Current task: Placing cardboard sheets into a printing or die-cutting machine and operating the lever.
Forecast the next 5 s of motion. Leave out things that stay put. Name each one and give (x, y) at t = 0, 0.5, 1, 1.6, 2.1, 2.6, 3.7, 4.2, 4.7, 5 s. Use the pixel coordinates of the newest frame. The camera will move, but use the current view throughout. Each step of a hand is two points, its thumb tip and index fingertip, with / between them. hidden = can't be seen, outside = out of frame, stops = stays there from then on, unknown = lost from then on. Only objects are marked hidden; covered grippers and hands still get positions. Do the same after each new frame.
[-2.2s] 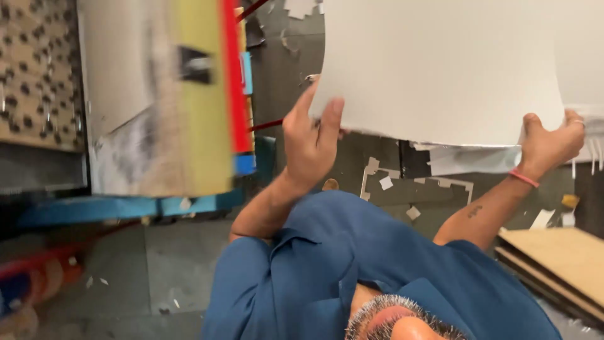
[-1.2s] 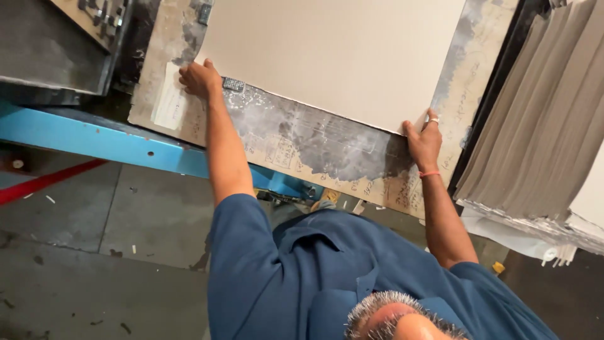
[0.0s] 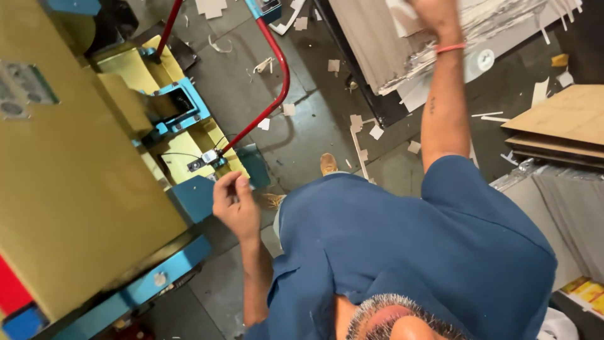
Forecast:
white cardboard sheet: (406, 13) (411, 1) (382, 5) (303, 51) (140, 109) (113, 130) hidden hidden hidden hidden
white cardboard sheet: hidden hidden hidden (393, 11) (393, 11) (393, 11) hidden (395, 24) (372, 21) (364, 53)
left hand: (242, 177)/(239, 173) (396, 56)/(393, 50) (312, 52)/(323, 49) (174, 171)/(163, 147) (78, 186)/(89, 185) (91, 198)/(91, 206) (233, 192)/(230, 187) (366, 90)/(363, 83) (314, 44)/(327, 41) (230, 133)/(237, 129)
right hand: (384, 6)/(405, 4) (387, 9)/(399, 10) outside (456, 46)/(479, 20) (286, 82)/(291, 60) (231, 106)/(238, 78) unknown

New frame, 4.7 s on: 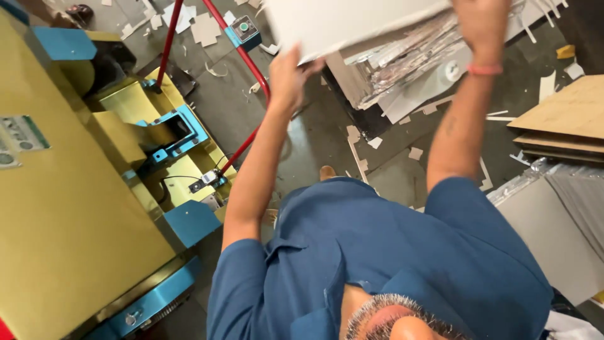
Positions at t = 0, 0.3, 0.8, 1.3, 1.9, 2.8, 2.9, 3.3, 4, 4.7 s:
white cardboard sheet: (354, 21) (342, 54) (228, 92) (124, 145) (95, 180) hidden hidden hidden hidden outside
white cardboard sheet: hidden hidden (328, 24) (328, 24) (328, 24) (351, 37) (352, 38) (361, 43) (327, 78) (131, 173)
left hand: (295, 45)/(308, 42) (221, 137)/(228, 133) (117, 258)/(94, 245) (88, 210)/(88, 214) (81, 237)/(84, 244) (246, 176)/(243, 171) (258, 164)/(254, 158) (355, 81)/(354, 71) (222, 147)/(226, 145) (71, 264)/(98, 254)
right hand: outside (475, 67)/(493, 43) (388, 54)/(401, 28) (241, 127)/(240, 105) (203, 146)/(200, 121) unknown

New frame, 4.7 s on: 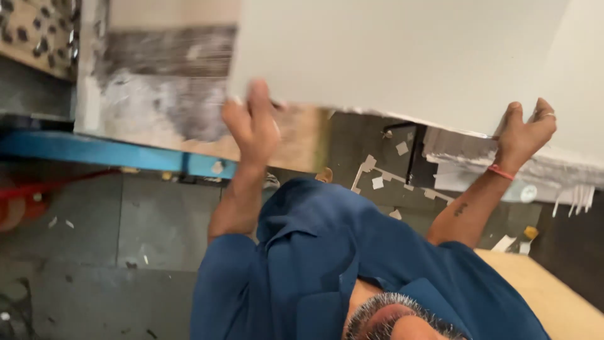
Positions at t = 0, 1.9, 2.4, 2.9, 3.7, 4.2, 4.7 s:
white cardboard sheet: (392, 52) hidden hidden hidden (132, 60) hidden hidden
white cardboard sheet: (576, 71) hidden (542, 107) (569, 110) (493, 92) (287, 35) (229, 31)
left hand: (262, 82)/(274, 93) (346, 152)/(344, 149) (508, 134)/(508, 125) (478, 84)/(481, 91) (383, 162)/(383, 127) (162, 56)/(164, 60) (138, 74)/(135, 84)
right hand: (516, 104)/(541, 101) (510, 98)/(524, 100) (519, 102)/(524, 117) unknown

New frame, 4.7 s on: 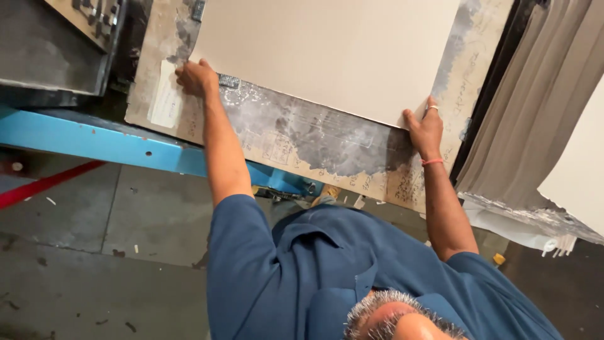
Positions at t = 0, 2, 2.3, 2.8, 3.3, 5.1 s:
white cardboard sheet: (325, 45) hidden hidden (375, 92) hidden hidden
white cardboard sheet: (580, 170) outside (575, 181) (603, 175) (390, 74) hidden
left hand: (201, 63)/(195, 71) (500, 141)/(500, 145) (410, 137)/(409, 137) (534, 230)/(549, 197) (244, 62)/(248, 71) (388, 192)/(387, 192)

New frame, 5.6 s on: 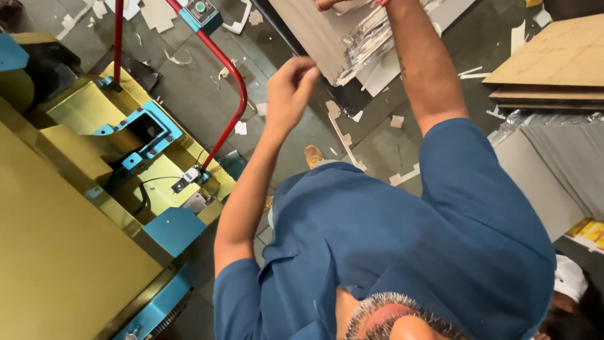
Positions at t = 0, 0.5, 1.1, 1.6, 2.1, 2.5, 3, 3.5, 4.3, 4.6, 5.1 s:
white cardboard sheet: hidden (300, 15) (201, 88) (104, 152) (91, 173) outside hidden hidden hidden hidden hidden
white cardboard sheet: hidden hidden outside outside outside outside outside outside (329, 12) (255, 57) (108, 175)
left hand: (314, 69)/(314, 64) (232, 71)/(242, 64) (90, 247)/(97, 228) (72, 232)/(82, 233) (90, 245)/(93, 252) outside (183, 238)/(178, 233) (304, 99)/(299, 91) (221, 118)/(228, 112) (135, 141)/(140, 129) (44, 292)/(74, 279)

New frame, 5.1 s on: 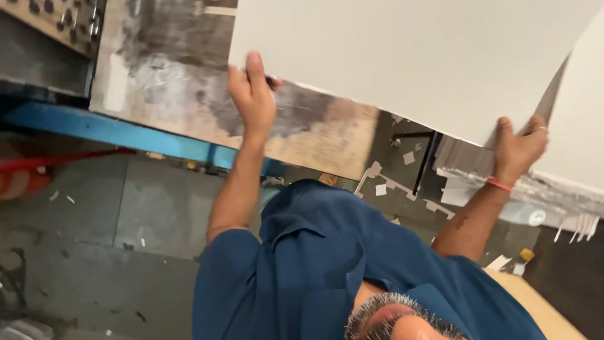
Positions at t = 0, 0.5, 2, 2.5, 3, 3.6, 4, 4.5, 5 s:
white cardboard sheet: (401, 55) (285, 27) hidden hidden hidden (261, 2) hidden hidden hidden
white cardboard sheet: (578, 118) (578, 118) hidden hidden (551, 129) (538, 101) (346, 28) (281, 19) (208, 15)
left hand: (253, 58)/(262, 73) (193, 44)/(184, 49) (376, 137)/(373, 124) (517, 160)/(516, 152) (452, 100)/(458, 105) (454, 113)/(445, 96) (208, 31)/(211, 42) (171, 46)/(166, 53) (169, 147)/(176, 156)
right hand: (502, 120)/(532, 119) (392, 91)/(415, 78) unknown

